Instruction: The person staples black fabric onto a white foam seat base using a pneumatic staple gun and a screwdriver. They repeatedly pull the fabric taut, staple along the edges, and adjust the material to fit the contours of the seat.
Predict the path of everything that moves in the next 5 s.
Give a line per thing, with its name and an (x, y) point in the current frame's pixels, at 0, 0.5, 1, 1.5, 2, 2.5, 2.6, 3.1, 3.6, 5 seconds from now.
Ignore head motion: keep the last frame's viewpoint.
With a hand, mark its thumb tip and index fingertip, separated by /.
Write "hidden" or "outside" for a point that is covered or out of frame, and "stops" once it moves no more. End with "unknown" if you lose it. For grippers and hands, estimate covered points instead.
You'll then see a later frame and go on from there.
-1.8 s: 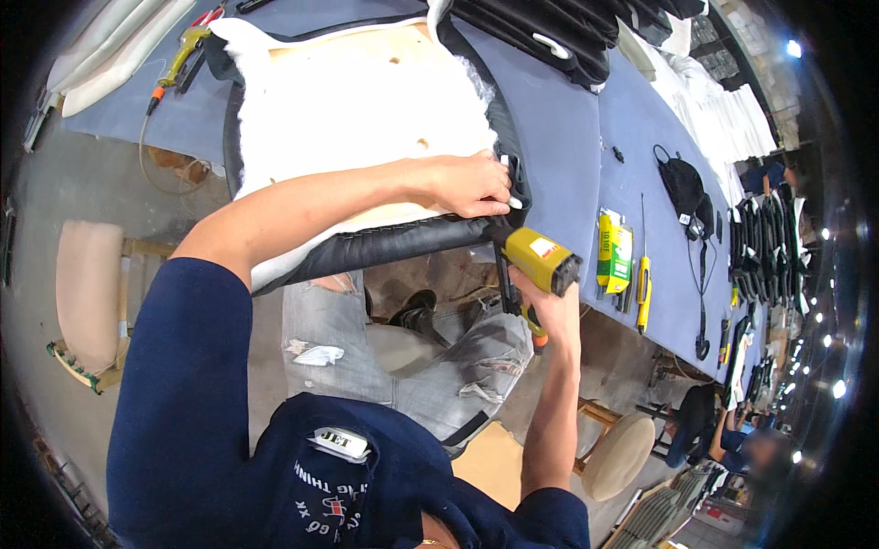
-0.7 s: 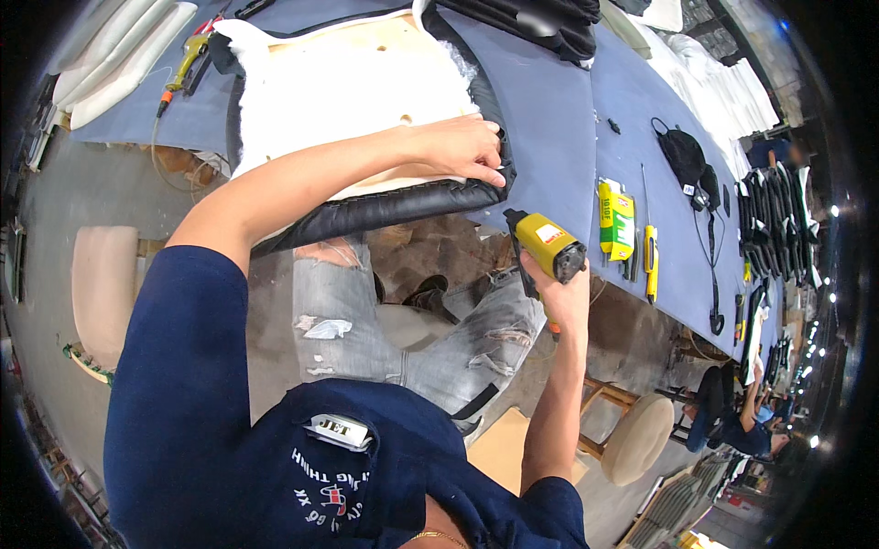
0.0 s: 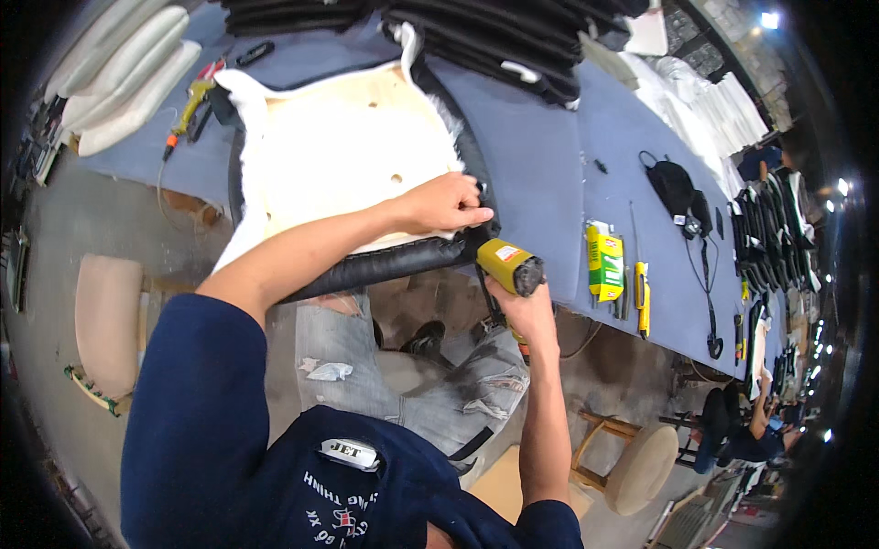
wooden seat base with white foam and black cover: (350, 165) (363, 170) (351, 126) (364, 139) (358, 128) (355, 133) (353, 133) (347, 136) (344, 133) (349, 139)
yellow pneumatic staple gun: (505, 269) (562, 247) (551, 239) (559, 245) (561, 238) (561, 211) (536, 208) (523, 242) stops
long yellow-handled screwdriver: (639, 274) (639, 274) (639, 274) (639, 274) (639, 274) (639, 274) (639, 274) (639, 274) (639, 274) (559, 349)
yellow utility knife: (646, 312) (646, 312) (646, 312) (646, 312) (646, 312) (646, 312) (646, 312) (646, 286) (643, 311) (651, 306)
left hand: (488, 218)/(457, 215) (355, 291)/(352, 283) (315, 192)/(308, 182) (415, 246)/(404, 216) (418, 241)/(402, 215) (421, 256)/(403, 213) (422, 255)/(404, 212) (422, 260)/(408, 218) (431, 248)/(410, 217) (421, 240)/(411, 228)
right hand: (491, 280)/(498, 265) (539, 255)/(551, 237) (533, 246)/(547, 231) (538, 253)/(547, 247) (538, 249)/(547, 243) (550, 220)/(572, 205) (523, 214)/(547, 194) (639, 271)/(652, 269) (627, 325)/(643, 320) (555, 378)/(569, 349)

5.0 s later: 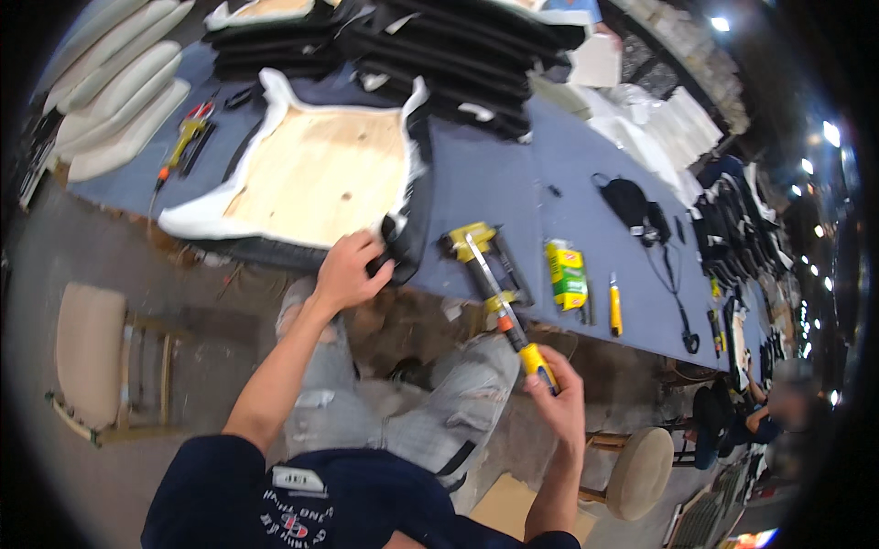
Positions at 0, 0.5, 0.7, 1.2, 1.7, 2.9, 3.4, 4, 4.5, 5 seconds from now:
long yellow-handled screwdriver: (525, 347) (481, 339) (485, 325) (466, 359) (464, 354) (446, 368) (447, 397) (399, 405) (355, 384) (366, 395)
left hand: (389, 266)/(379, 255) (388, 267)/(377, 256) (387, 268)/(373, 258) (392, 274)/(375, 260) (406, 274)/(373, 263) (390, 268)/(375, 258) (392, 306)/(386, 272) (321, 301)/(339, 297) (274, 307)/(288, 300) (284, 308)/(299, 301)
right hand: (526, 377)/(536, 350) (498, 360)/(492, 332) (505, 346)/(496, 317) (461, 378)/(464, 353) (466, 367)/(467, 344) (468, 368)/(448, 373) (462, 404)/(441, 397) (423, 399)/(416, 392) (452, 242)/(458, 238) (440, 283)/(443, 289)

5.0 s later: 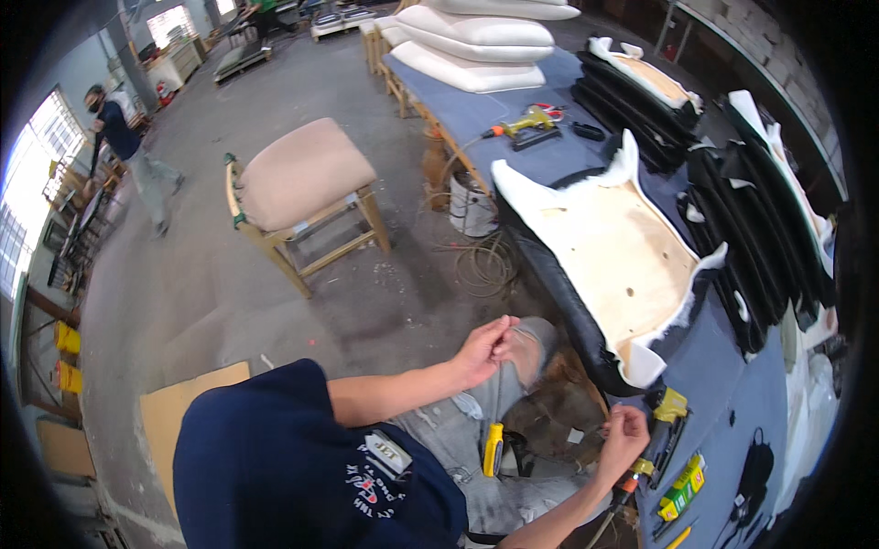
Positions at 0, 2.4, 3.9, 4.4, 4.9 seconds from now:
long yellow-handled screwdriver: (494, 431) (643, 323) (525, 446) (649, 506) (720, 451)
left hand: (504, 317)/(518, 324) (688, 246)/(684, 248) (602, 318)/(609, 322) (519, 348)/(526, 337) (517, 356)/(521, 345)
right hand: (618, 407)/(615, 413) outside (521, 502)/(509, 486) (629, 541)/(609, 529) (615, 523)/(632, 529)

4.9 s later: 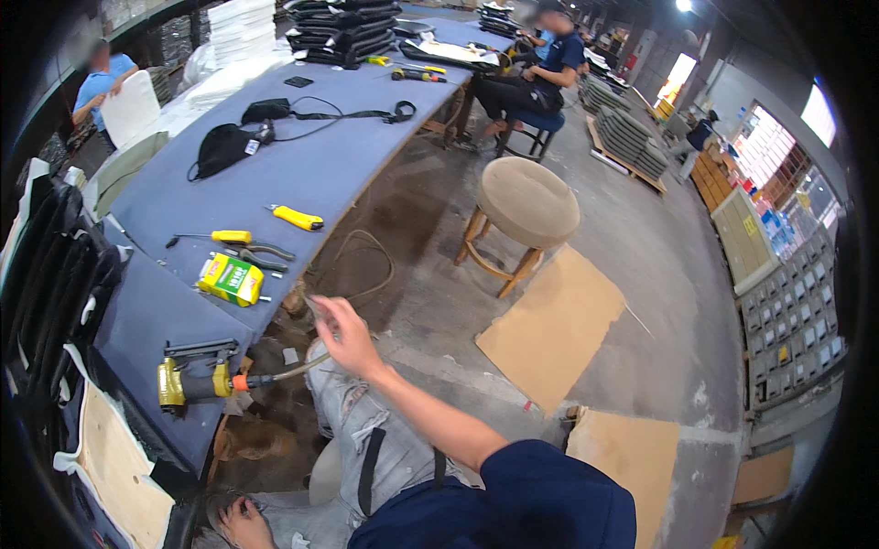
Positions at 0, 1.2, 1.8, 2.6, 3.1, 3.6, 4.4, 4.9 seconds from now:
wooden seat base with white foam and black cover: (121, 467) (121, 467) (130, 519) (154, 509) (142, 509) (115, 501) (137, 517) (130, 515)
yellow pneumatic staple gun: (192, 379) (192, 379) (180, 379) (260, 442) (246, 466) (228, 472) (244, 458) (241, 458)
left hand: (250, 498)/(241, 497) (322, 476)/(321, 466) (201, 475)/(178, 467) (200, 465)/(188, 469) (196, 465)/(192, 471) (195, 469)/(175, 476) (190, 465)/(188, 476) (189, 467)/(182, 469)
right hand: (315, 326)/(313, 299) (350, 388)/(346, 357) (197, 377)/(177, 354) (272, 475)/(265, 452) (268, 499)/(227, 462) (242, 496)/(220, 478) (260, 483)/(226, 457) (256, 480)/(234, 469)

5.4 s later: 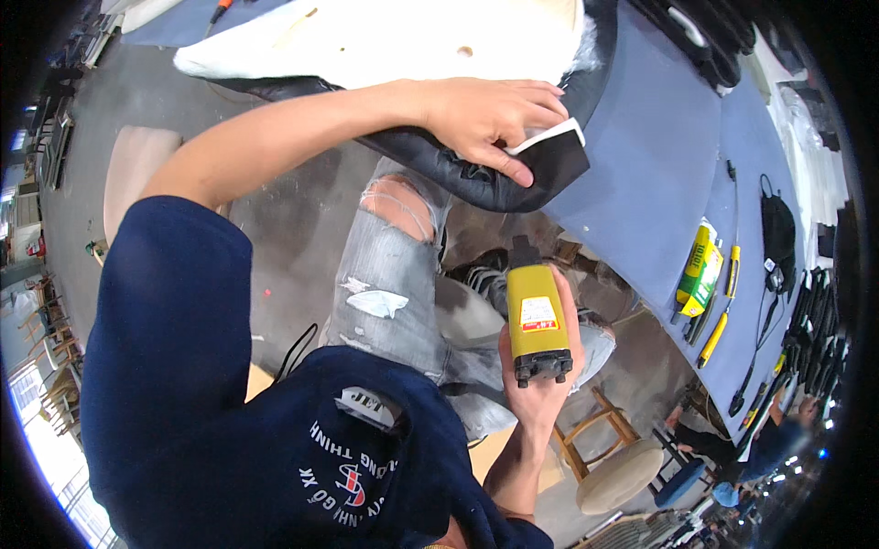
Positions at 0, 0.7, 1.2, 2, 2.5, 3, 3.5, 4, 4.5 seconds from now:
wooden seat base with white foam and black cover: (426, 41) (422, 51) (428, 49) (422, 39) (420, 51) (433, 13) (435, 19) (423, 30) (418, 31)
yellow pneumatic staple gun: (534, 316) (530, 265) (535, 271) (530, 294) (531, 265) (539, 253) (549, 307) (542, 284) (541, 255)
left hand: (521, 188)/(493, 141) (521, 182)/(487, 146) (521, 192)/(488, 157) (515, 182)/(483, 156) (515, 183)/(482, 155) (522, 145)/(506, 123) (528, 200)/(532, 132) (525, 165)/(522, 126) (521, 173)/(514, 133)
right hand: (509, 332)/(552, 268) (500, 272)/(536, 216) (505, 290)/(534, 226) (506, 309)/(540, 240) (504, 280)/(530, 213) (512, 284)/(539, 221) (522, 327)/(561, 270) (518, 300)/(548, 235) (514, 277)/(538, 210)

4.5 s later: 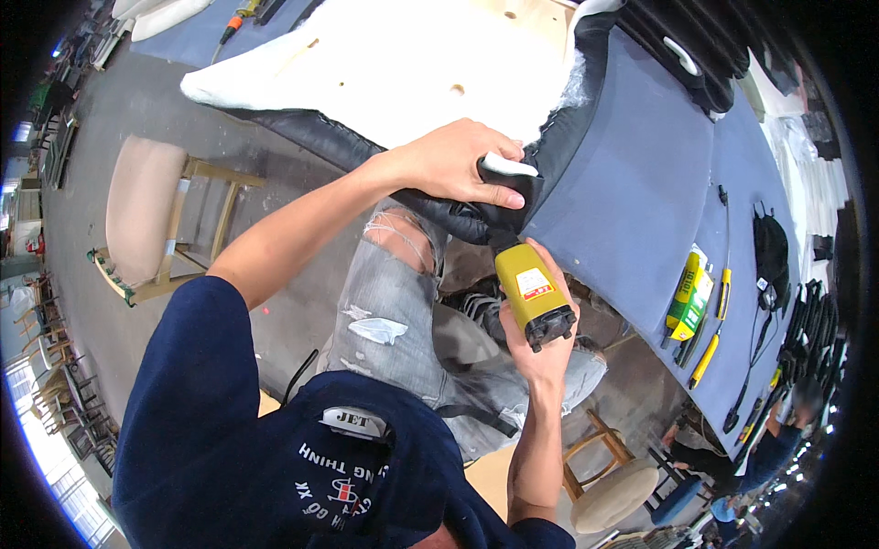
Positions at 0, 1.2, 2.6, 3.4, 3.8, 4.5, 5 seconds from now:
wooden seat base with white foam and black cover: (419, 71) (446, 26) (511, 54) (486, 58) (473, 68) (472, 86) (476, 56)
yellow pneumatic staple gun: (532, 290) (654, 259) (656, 239) (657, 258) (656, 335) (548, 295) (566, 274)
left hand: (514, 212)/(509, 171) (349, 72)/(337, 51) (497, 154)/(486, 111) (476, 190)/(481, 146) (519, 200)/(493, 163) (548, 216)/(521, 181) (547, 179)/(550, 155)
right hand: (506, 310)/(530, 247) (637, 278)/(648, 259) (634, 268)/(640, 254) (638, 278)/(646, 264) (632, 331)/(646, 320) (522, 308)/(553, 247) (544, 298)/(559, 247)

